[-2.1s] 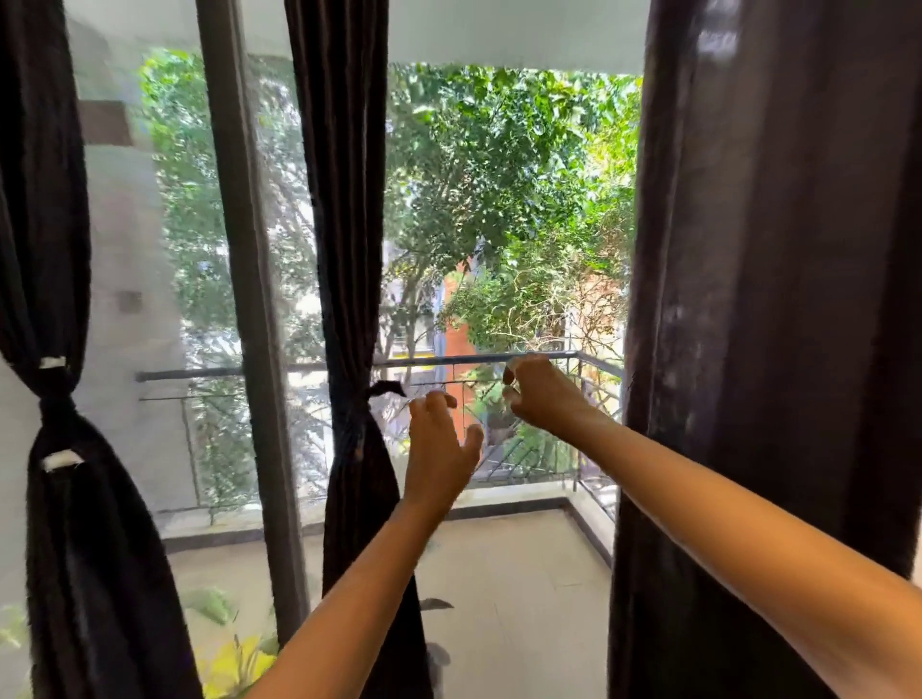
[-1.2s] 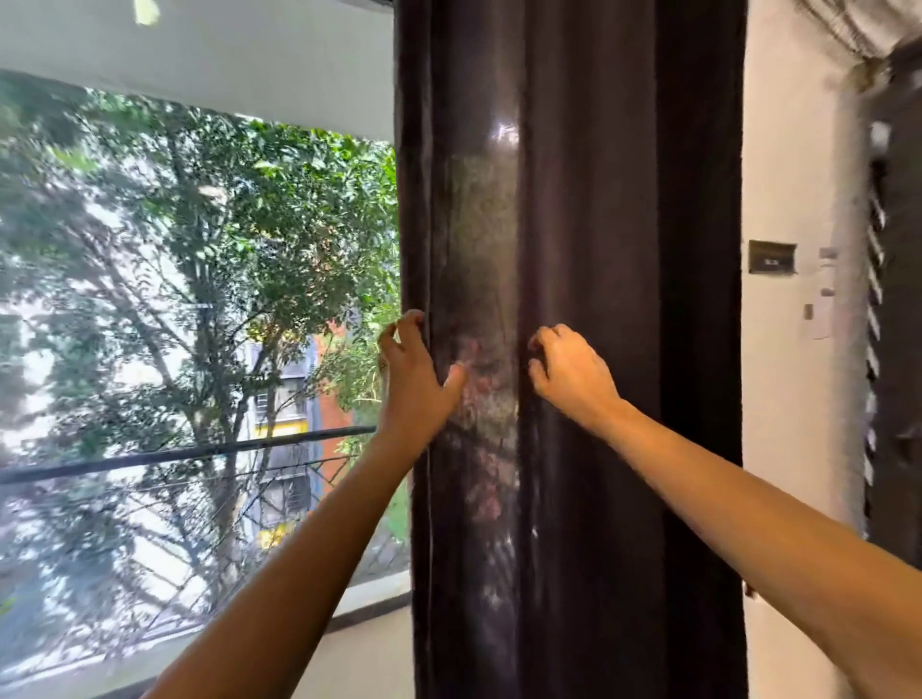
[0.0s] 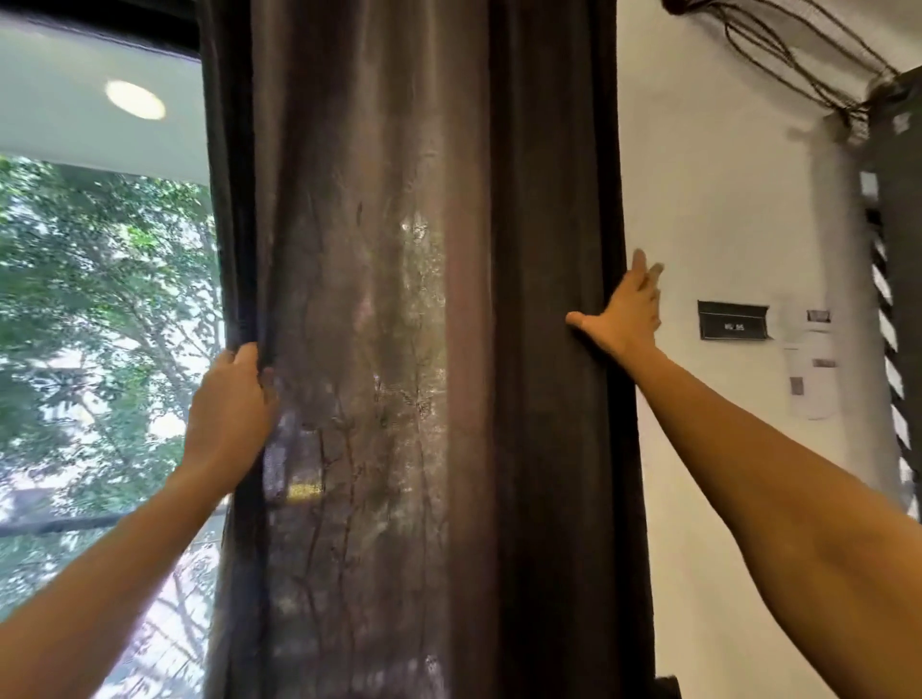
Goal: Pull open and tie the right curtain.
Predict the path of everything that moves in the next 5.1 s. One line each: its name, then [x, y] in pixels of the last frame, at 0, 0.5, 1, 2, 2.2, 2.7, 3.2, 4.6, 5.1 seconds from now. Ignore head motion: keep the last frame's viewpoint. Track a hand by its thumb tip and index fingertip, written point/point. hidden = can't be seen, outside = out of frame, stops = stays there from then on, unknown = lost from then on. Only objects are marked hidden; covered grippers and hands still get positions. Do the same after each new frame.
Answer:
dark brown curtain: [432, 404] [376, 371] [305, 360] [541, 337] [518, 345] [486, 358] [475, 349] [607, 327] [580, 353]
left hand: [258, 368]/[252, 368] [276, 341]/[257, 314] [293, 263]/[253, 223] [544, 262]/[550, 242] [507, 272]/[506, 259] [456, 274]/[451, 266] [445, 272]/[449, 250] [590, 231]/[583, 214] [537, 269]/[538, 271]
right hand: [565, 317]/[639, 253] [460, 277]/[467, 217] [354, 259]/[368, 230] [554, 237]/[558, 176] [517, 257]/[523, 195] [503, 255]/[495, 280] [483, 270]/[486, 263] [607, 249]/[602, 241] [565, 293]/[571, 286]

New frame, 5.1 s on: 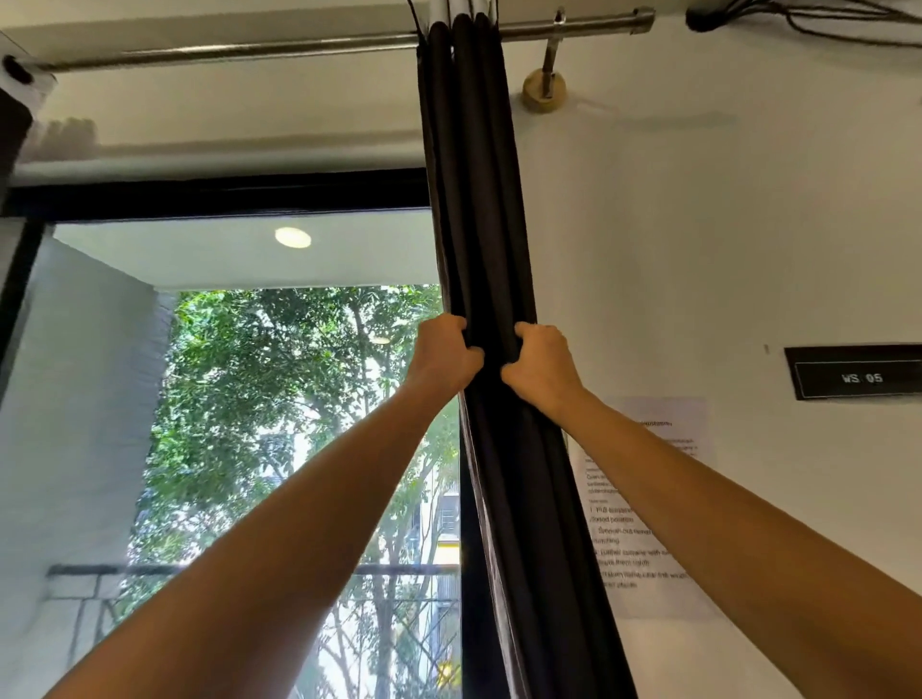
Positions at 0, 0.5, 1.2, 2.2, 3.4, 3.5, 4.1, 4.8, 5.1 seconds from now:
dark brown curtain: [516, 440] [478, 449] [444, 514] [452, 637] outside outside outside outside outside
left hand: [470, 349]/[471, 350] [473, 430]/[478, 434] [416, 544]/[430, 538] outside outside outside outside outside outside
right hand: [510, 370]/[512, 363] [485, 432]/[475, 452] [446, 586]/[432, 593] outside outside unknown

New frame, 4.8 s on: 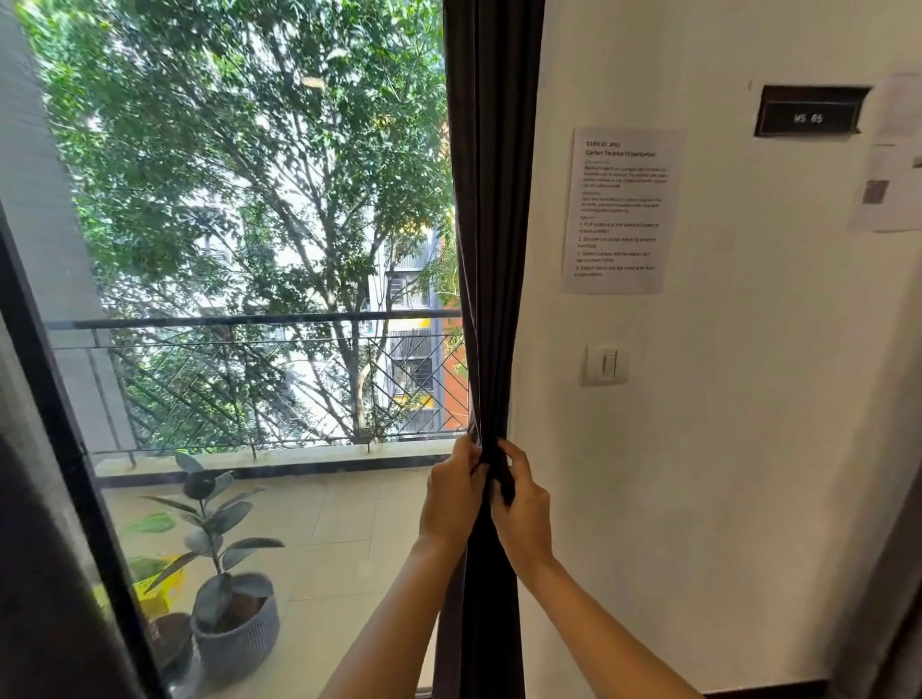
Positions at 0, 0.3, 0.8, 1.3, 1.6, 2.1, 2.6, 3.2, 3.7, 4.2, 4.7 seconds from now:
dark brown curtain: [490, 324] [493, 324] [492, 320] [494, 318] [493, 313] [490, 311] [490, 313] [489, 309] [489, 310] [493, 308] [493, 300]
dark fabric tieback strap: [498, 483] [503, 489] [509, 496] [501, 511] [489, 503] [494, 489] [486, 463] [481, 451] [484, 454] [484, 450] [489, 444]
left hand: [478, 462]/[483, 458] [482, 466]/[482, 460] [485, 461]/[483, 466] [515, 488]/[493, 466] [498, 493]/[482, 463] [497, 473]/[483, 461] [472, 468]/[476, 457] [467, 450]/[473, 444] [466, 449]/[472, 452] [469, 440]/[477, 432] [469, 441]/[477, 446]
right hand: [492, 478]/[497, 439] [491, 483]/[485, 476] [500, 491]/[506, 469] [497, 496]/[490, 481] [497, 486]/[492, 476] [472, 493]/[485, 478] [491, 463]/[485, 469] [492, 454]/[485, 442] [498, 450]/[487, 446] [496, 446]/[490, 427] [498, 444]/[489, 439]

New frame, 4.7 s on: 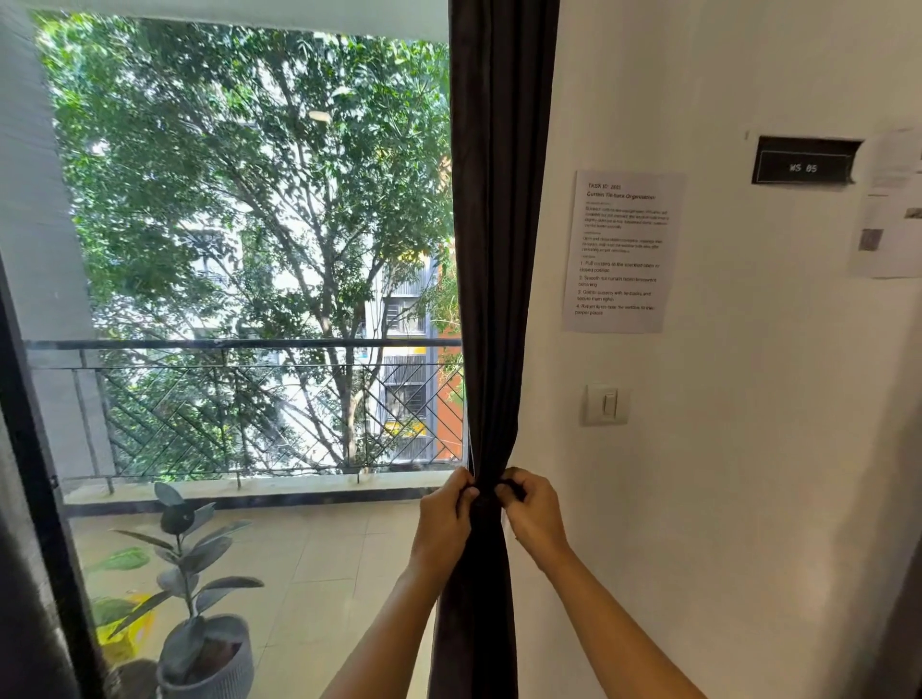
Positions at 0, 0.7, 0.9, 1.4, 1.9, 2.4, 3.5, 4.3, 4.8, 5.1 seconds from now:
dark fabric tieback strap: [487, 491] [492, 490] [491, 491] [492, 496] [493, 504] [490, 496] [465, 500] [470, 466] [477, 469] [466, 476]
left hand: [467, 487]/[475, 495] [475, 480]/[486, 473] [472, 485]/[478, 479] [472, 488]/[479, 486] [477, 490]/[479, 499] [478, 490]/[478, 502] [458, 483]/[451, 489] [477, 484]/[472, 477] [464, 464]/[463, 443] [477, 476]/[451, 438]
right hand: [497, 490]/[487, 485] [503, 485]/[492, 470] [503, 487]/[490, 480] [507, 492]/[502, 474] [513, 496]/[504, 494] [499, 488]/[506, 481] [449, 518]/[473, 484] [486, 449]/[486, 442] [480, 490]/[486, 464] [475, 493]/[478, 496]

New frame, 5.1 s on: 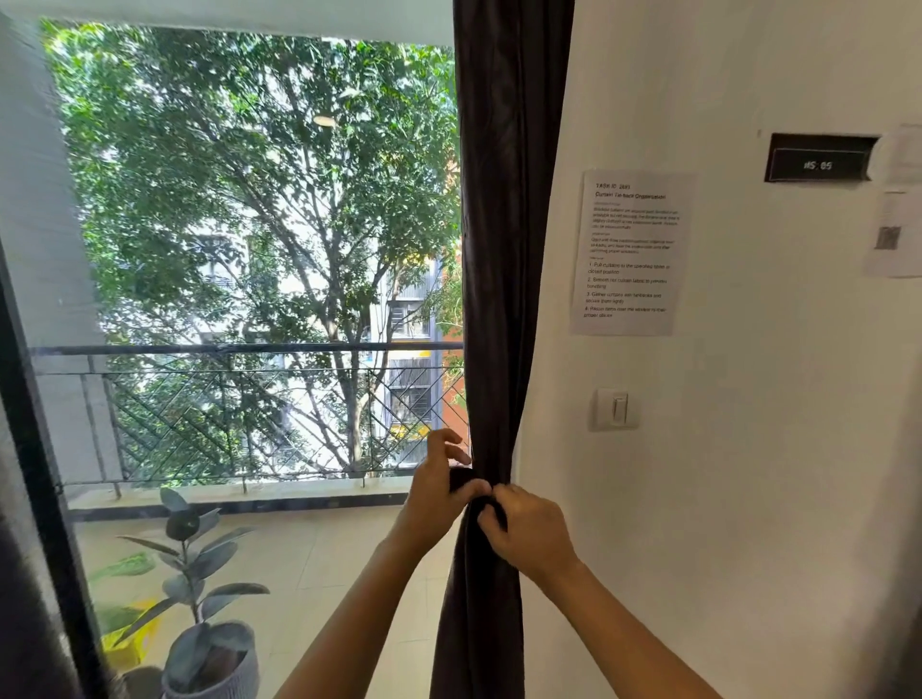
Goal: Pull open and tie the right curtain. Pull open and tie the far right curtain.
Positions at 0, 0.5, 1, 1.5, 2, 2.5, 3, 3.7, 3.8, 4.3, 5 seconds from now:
dark brown curtain: [498, 346] [483, 349] [482, 347] [478, 347] [493, 348] [488, 345] [504, 346] [504, 346] hidden hidden hidden
dark fabric tieback strap: [474, 484] [456, 485] [444, 480] [449, 495] [465, 479] [470, 479] [486, 447] hidden hidden hidden hidden
left hand: [486, 485]/[459, 445] [440, 492]/[461, 506] [450, 501]/[458, 499] [435, 506]/[454, 512] [448, 507]/[465, 515] [457, 501]/[462, 518] [536, 452]/[534, 464] [885, 450]/[873, 457] outside/[919, 459] outside outside
right hand: [484, 502]/[487, 505] [477, 502]/[460, 491] [432, 462]/[441, 413] [456, 472]/[455, 469] [467, 429]/[468, 429] [468, 435]/[470, 437] [583, 455]/[586, 456] outside outside outside outside

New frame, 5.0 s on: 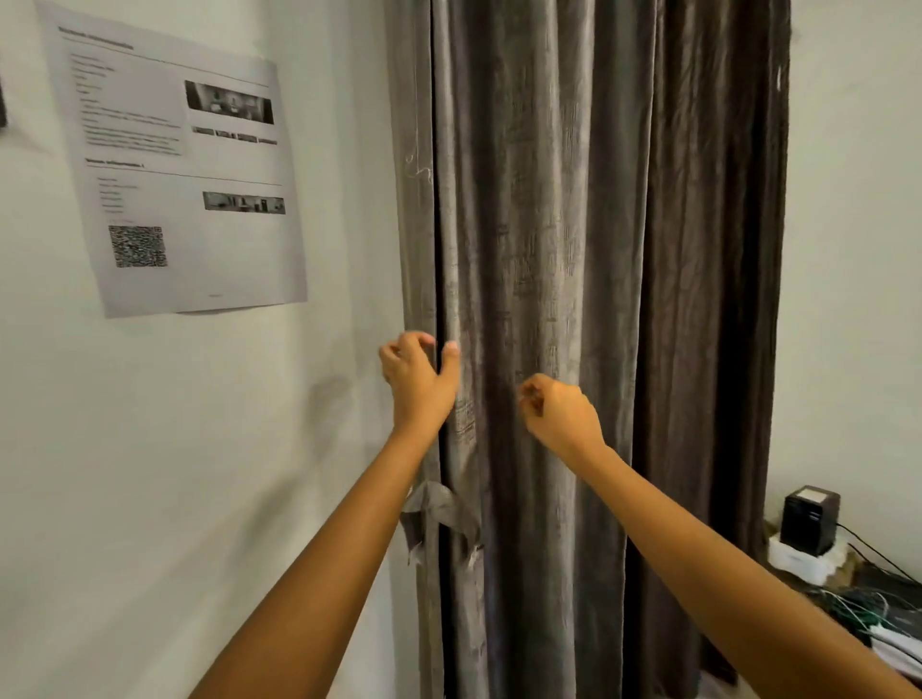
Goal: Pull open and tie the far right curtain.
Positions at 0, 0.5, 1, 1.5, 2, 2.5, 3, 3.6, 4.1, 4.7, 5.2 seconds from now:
silver-grey curtain: [526, 360] [526, 360] [553, 203] [542, 158] [467, 125] [526, 151] [515, 142] [420, 108] [329, 88] [396, 120] [440, 151]
left hand: [453, 345]/[434, 347] [493, 197]/[441, 160] [469, 117]/[456, 45] [390, 83]/[401, 14] outside [427, 72]/[436, 17] [435, 87]/[448, 21] [328, 11]/outside outside [343, 72]/[368, 82] [373, 150]/[404, 155]
right hand: [529, 396]/[525, 391] [569, 237]/[564, 238] [550, 146]/[595, 90] [530, 63]/[525, 58] outside [515, 53]/[537, 41] [526, 82]/[526, 71] outside outside [397, 36]/[409, 41] [458, 132]/[472, 108]

